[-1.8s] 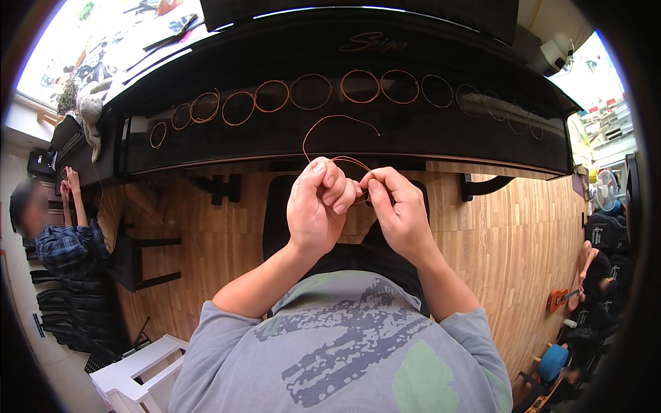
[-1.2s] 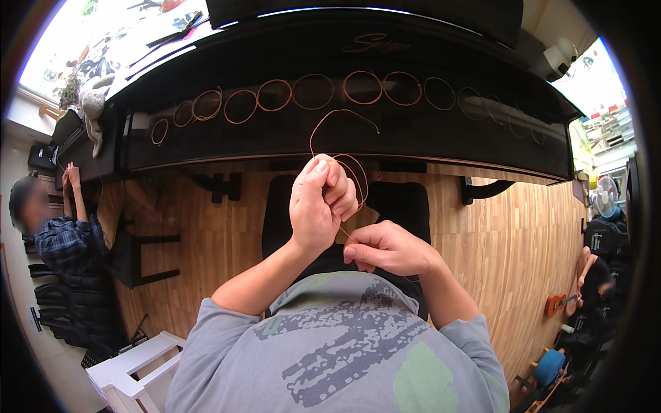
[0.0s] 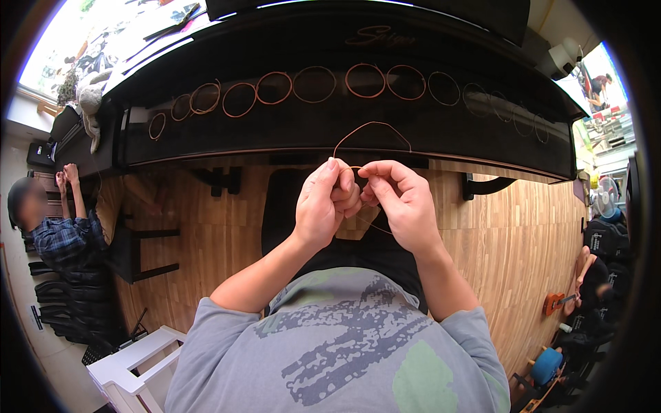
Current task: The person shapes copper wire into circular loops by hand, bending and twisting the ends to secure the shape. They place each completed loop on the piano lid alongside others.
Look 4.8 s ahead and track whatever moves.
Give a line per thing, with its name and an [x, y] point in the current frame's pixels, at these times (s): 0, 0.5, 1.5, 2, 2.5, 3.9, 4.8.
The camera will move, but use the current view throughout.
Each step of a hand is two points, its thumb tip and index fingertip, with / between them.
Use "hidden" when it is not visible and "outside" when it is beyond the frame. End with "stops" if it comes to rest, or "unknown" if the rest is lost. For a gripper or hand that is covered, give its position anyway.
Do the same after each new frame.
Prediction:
copper wire loop: [355, 176] [358, 182] [351, 184] [350, 175] [344, 171] [349, 156] [360, 168]
left hand: [332, 160]/[341, 186] [341, 168]/[342, 194] [334, 159]/[331, 178] [332, 153]/[329, 169] [328, 148]/[326, 167] [322, 140]/[325, 159] [347, 151]/[349, 161]
right hand: [374, 180]/[362, 171] [371, 180]/[364, 179] [374, 185]/[368, 190] [383, 165]/[381, 164] [370, 142]/[367, 144] [362, 178]/[359, 149] [371, 156]/[365, 163]

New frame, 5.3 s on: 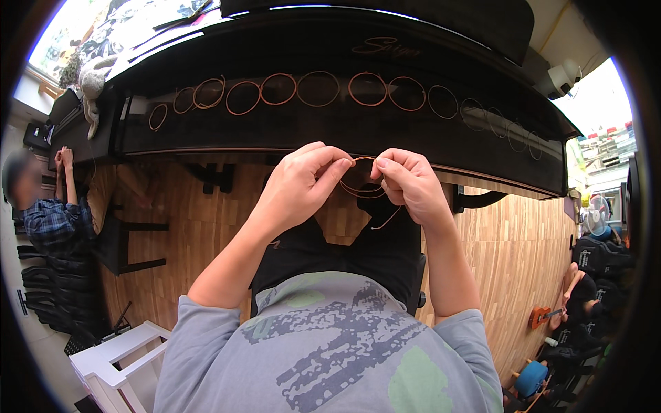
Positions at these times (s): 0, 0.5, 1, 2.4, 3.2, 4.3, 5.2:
copper wire loop: [362, 177] [356, 175] [358, 170] [365, 172] [354, 158] [351, 158] [356, 151]
left hand: [345, 164]/[344, 165] [342, 154]/[344, 169] [345, 153]/[347, 168] [351, 163]/[354, 174] [335, 146]/[340, 156] stops
right hand: [382, 159]/[378, 175] [377, 167]/[375, 173] [379, 160]/[375, 167] [410, 133]/[404, 139] [379, 165]/[380, 166] [411, 160]/[402, 170] [373, 169]/[376, 168]

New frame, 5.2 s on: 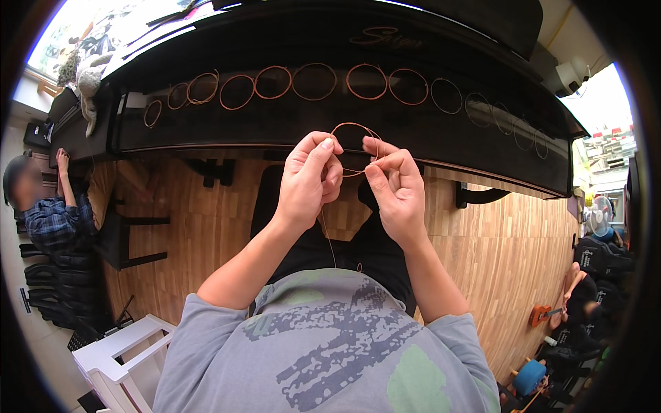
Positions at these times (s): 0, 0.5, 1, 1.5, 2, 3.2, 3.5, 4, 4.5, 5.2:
copper wire loop: [353, 149] [345, 147] [356, 168] [385, 148] [387, 165] [374, 159] [365, 168] [365, 164] [358, 166] [367, 168]
left hand: [326, 140]/[337, 149] [314, 137]/[325, 146] [336, 155]/[344, 155] [287, 180]/[292, 178] [287, 141]/[296, 145] [369, 179]/[379, 173] [351, 163]/[360, 163] [347, 159]/[350, 150] [335, 144]/[338, 136] [339, 184]/[373, 195]
right hand: [370, 167]/[374, 166] [379, 164]/[381, 150] [372, 164]/[365, 171] [411, 140]/[394, 141] [398, 150]/[379, 153] [386, 146]/[390, 122] [375, 152]/[379, 129] [379, 148]/[384, 122] [373, 151]/[376, 128] [388, 137]/[390, 118]

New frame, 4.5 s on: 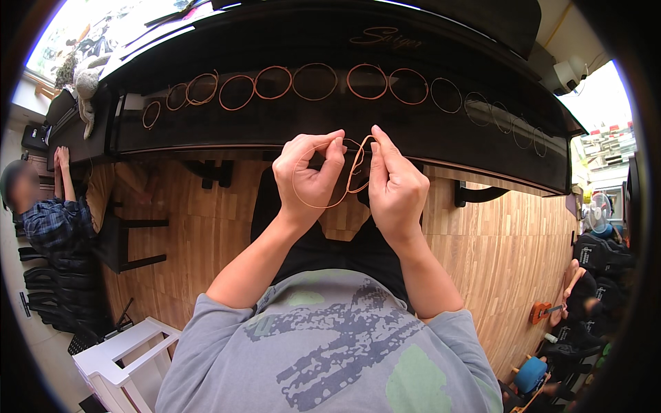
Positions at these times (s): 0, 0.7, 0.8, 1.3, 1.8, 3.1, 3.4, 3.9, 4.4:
copper wire loop: [359, 165] [369, 167] [370, 167] [368, 147] [376, 133] [352, 156] [345, 156] [345, 149] [354, 154]
left hand: [337, 143]/[339, 135] [342, 183]/[376, 194] [351, 184]/[374, 196] [348, 167]/[372, 171] [369, 185]/[375, 165] [323, 182]/[331, 155] [326, 143]/[342, 145] [325, 138]/[331, 120] [332, 148]/[339, 127]
right hand: [374, 149]/[378, 126] [389, 136]/[391, 117] [390, 136]/[393, 116] [386, 133]/[388, 117] [402, 124]/[395, 113] [367, 156]/[362, 148] [359, 168]/[357, 150] [360, 180]/[364, 149] [385, 152]/[389, 132]

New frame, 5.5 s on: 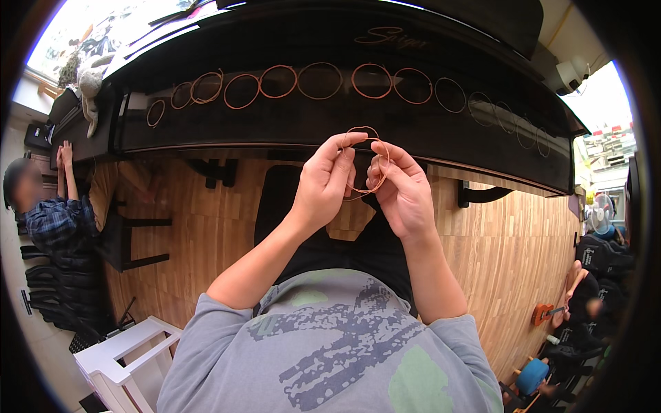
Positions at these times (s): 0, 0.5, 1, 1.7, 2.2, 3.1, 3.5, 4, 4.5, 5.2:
copper wire loop: [364, 168] [359, 169] [356, 167] [381, 176] [372, 174] [381, 165] [374, 162] [390, 159] [376, 165] [375, 173]
left hand: [351, 153]/[363, 138] [367, 159]/[371, 132] [354, 144]/[359, 140] [329, 181]/[339, 170] [322, 144]/[326, 129] [365, 187]/[385, 180] [372, 175]/[370, 181] [343, 169]/[343, 183] [325, 157]/[333, 135] [348, 167]/[361, 145]
right hand: [386, 157]/[376, 146] [385, 158]/[375, 149] [375, 165]/[369, 157] [395, 156]/[386, 155] [391, 155]/[385, 149] [401, 149]/[398, 139] [397, 153]/[394, 139] [414, 144]/[412, 134] [396, 147]/[387, 143] [392, 149]/[382, 145]

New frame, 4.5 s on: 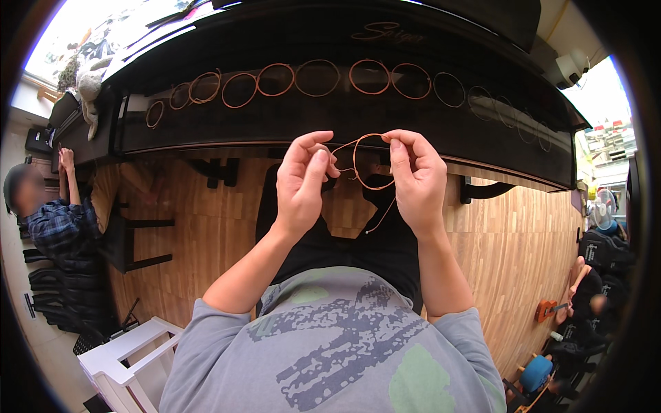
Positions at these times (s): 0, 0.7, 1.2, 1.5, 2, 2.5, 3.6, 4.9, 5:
copper wire loop: [374, 161] [373, 169] [360, 166] [358, 166] [355, 163] [355, 165] [355, 158] [372, 145] [371, 145]
left hand: [323, 153]/[330, 131] [345, 164]/[359, 140] [352, 143]/[355, 152] [343, 147]/[347, 139] [357, 191]/[351, 124] [354, 193]/[348, 134] [352, 181]/[343, 128] [334, 157]/[334, 145] [335, 157]/[334, 149]
right hand: [394, 142]/[385, 139] [391, 145]/[380, 140] [378, 160]/[372, 146] [384, 155]/[377, 155] [382, 152]/[380, 157] [385, 151]/[384, 159] [389, 164]/[392, 162] [395, 154]/[378, 142] [395, 154]/[376, 143]

